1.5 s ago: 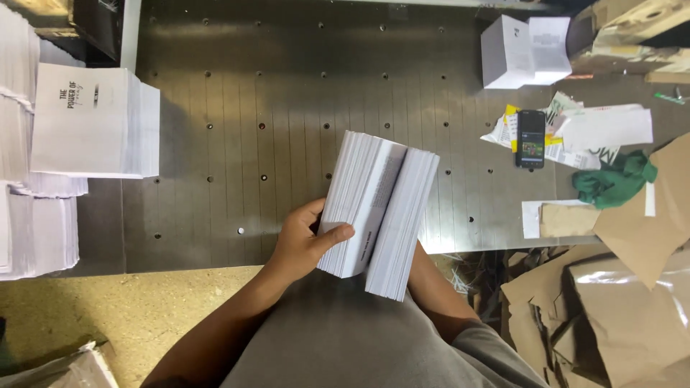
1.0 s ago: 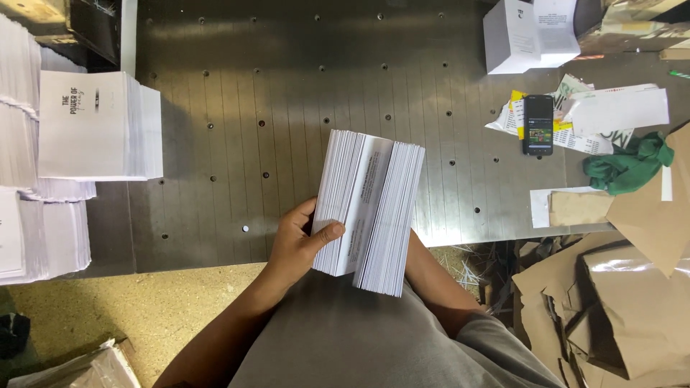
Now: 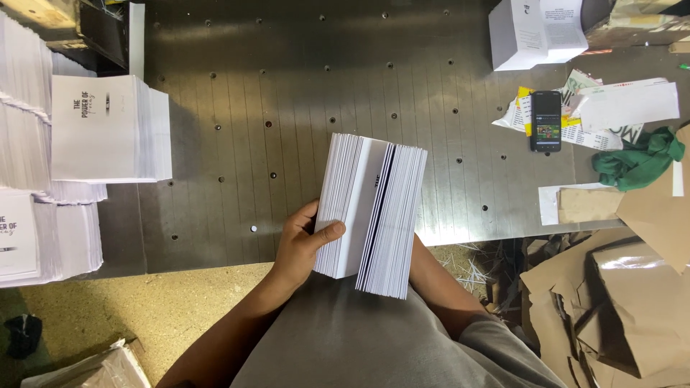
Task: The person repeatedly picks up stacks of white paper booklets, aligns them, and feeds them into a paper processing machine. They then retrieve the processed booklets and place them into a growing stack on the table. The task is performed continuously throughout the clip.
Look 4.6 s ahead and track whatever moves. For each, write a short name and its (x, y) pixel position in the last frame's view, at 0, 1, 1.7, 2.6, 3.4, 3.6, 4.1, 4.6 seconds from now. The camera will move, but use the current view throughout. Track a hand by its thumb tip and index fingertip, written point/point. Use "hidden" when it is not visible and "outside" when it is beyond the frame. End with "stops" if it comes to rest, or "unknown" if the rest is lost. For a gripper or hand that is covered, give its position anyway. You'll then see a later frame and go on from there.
stack of white printed booklets: (370, 213) (320, 180) (351, 187) (361, 178) (343, 187) (361, 200) (354, 199) (344, 186)
left hand: (346, 219)/(343, 203) (274, 189)/(252, 152) (330, 189)/(313, 168) (330, 200)/(313, 146) (314, 203)/(310, 169) (336, 213)/(321, 193) (329, 209)/(316, 201) (332, 207)/(308, 174)
right hand: (398, 205)/(375, 193) (365, 180)/(365, 172) (347, 182)/(360, 166) (354, 193)/(377, 152) (360, 197)/(358, 174) (356, 217)/(338, 194) (349, 210)/(333, 196) (345, 203)/(354, 162)

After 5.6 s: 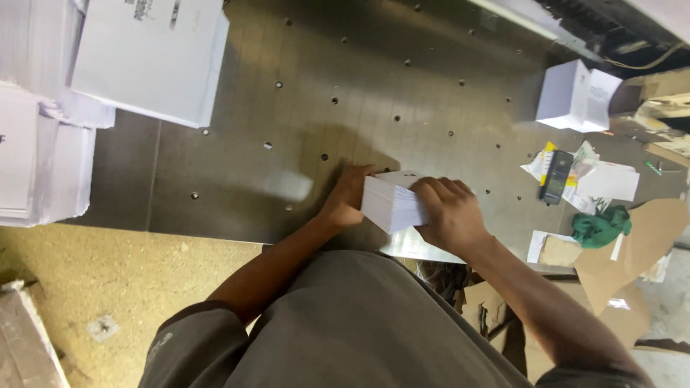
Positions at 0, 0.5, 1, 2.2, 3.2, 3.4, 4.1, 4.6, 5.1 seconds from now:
stack of white printed booklets: (395, 200) (381, 198) (378, 185) (363, 88) outside outside outside outside outside
left hand: (385, 202)/(384, 169) (366, 201)/(362, 164) (346, 196)/(337, 150) (347, 116)/(319, 99) outside outside outside outside outside
right hand: (417, 213)/(413, 194) (414, 217)/(402, 194) (401, 205)/(424, 182) (368, 118)/(369, 118) outside/(399, 1) outside/(398, 0) outside outside outside

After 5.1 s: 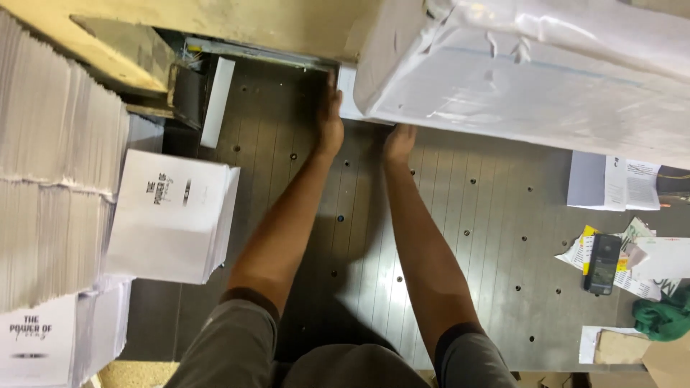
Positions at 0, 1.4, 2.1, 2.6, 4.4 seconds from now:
stack of white printed booklets: (356, 99) (371, 114) stops
left hand: (335, 90)/(328, 68) (337, 171)/(341, 149) (249, 343)/(253, 361) (253, 341)/(258, 350) (270, 311)/(266, 311)
right hand: (394, 116)/(393, 108) (388, 193)/(389, 168) (562, 343)/(538, 344) (562, 345)/(543, 359) (386, 228)/(381, 216)

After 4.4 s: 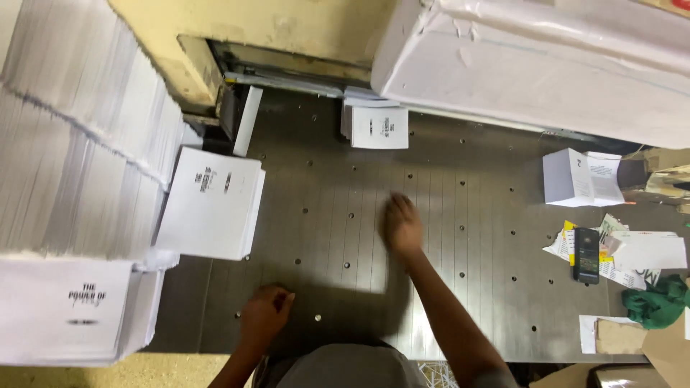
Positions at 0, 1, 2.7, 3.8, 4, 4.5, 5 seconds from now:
stack of white printed booklets: (377, 125) (350, 117) (330, 317) (338, 290) (338, 289) (344, 300) (393, 295)
left hand: (292, 295)/(286, 298) (291, 285)/(287, 287) (286, 284)/(297, 276) (315, 294)/(299, 262) (311, 293)/(303, 261) (325, 308)/(339, 269) (383, 280)/(366, 261)
right hand: (392, 214)/(387, 205) (364, 123)/(381, 107) (349, 303)/(349, 276) (358, 297)/(366, 259) (358, 296)/(361, 265) (361, 298)/(362, 268) (425, 270)/(426, 241)

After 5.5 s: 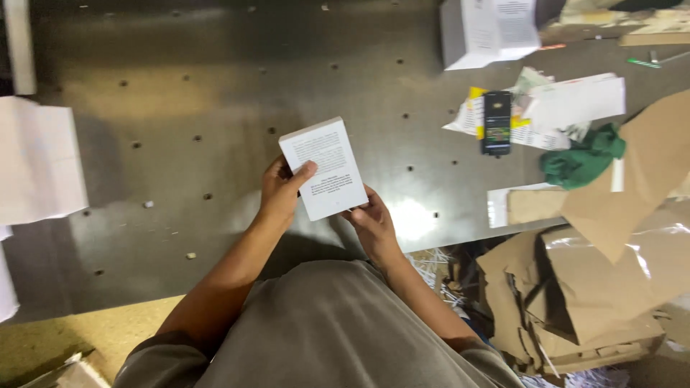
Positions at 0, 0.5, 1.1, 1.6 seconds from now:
stack of white printed booklets: (322, 168) (416, 135) (438, 111) (444, 122)
left hand: (317, 161)/(305, 155) (415, 130)/(394, 126) (438, 110)/(418, 102) (442, 136)/(419, 101)
right hand: (353, 211)/(354, 183) (428, 163)/(429, 155) (446, 138)/(454, 126) (518, 143)/(549, 87)

